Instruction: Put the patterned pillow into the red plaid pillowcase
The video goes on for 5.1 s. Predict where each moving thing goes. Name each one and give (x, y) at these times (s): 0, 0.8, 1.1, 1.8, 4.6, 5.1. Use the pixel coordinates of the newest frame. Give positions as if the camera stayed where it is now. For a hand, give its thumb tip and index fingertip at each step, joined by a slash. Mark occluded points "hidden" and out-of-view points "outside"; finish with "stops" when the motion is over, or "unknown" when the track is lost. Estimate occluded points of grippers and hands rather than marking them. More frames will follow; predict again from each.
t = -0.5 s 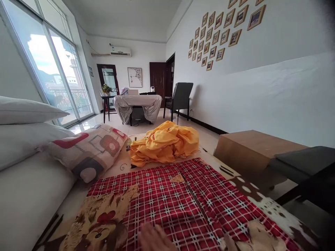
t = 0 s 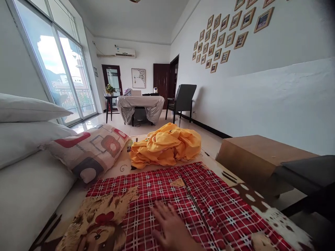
right hand: (153, 234)/(150, 207) (122, 200)/(122, 190) (161, 180)/(161, 173) (148, 179)/(147, 173) (194, 172)/(192, 166) (180, 171)/(179, 165)

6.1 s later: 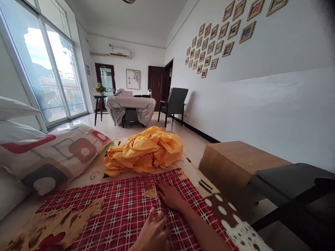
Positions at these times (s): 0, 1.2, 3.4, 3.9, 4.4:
patterned pillow: (57, 156) (57, 156) (57, 156) (57, 156) (64, 152)
left hand: (170, 240)/(167, 236) (161, 221)/(162, 212) unknown
right hand: (158, 191)/(155, 183) (159, 194)/(154, 184) (152, 189)/(151, 178) (152, 187)/(149, 178) (151, 185)/(150, 179)

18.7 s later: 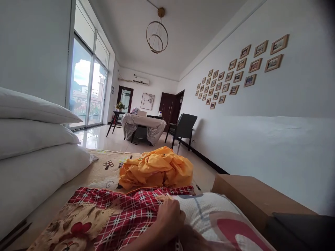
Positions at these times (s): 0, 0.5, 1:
patterned pillow: hidden (215, 224) (220, 218)
left hand: (177, 211)/(176, 211) (173, 219)/(172, 217) (169, 193)/(169, 195)

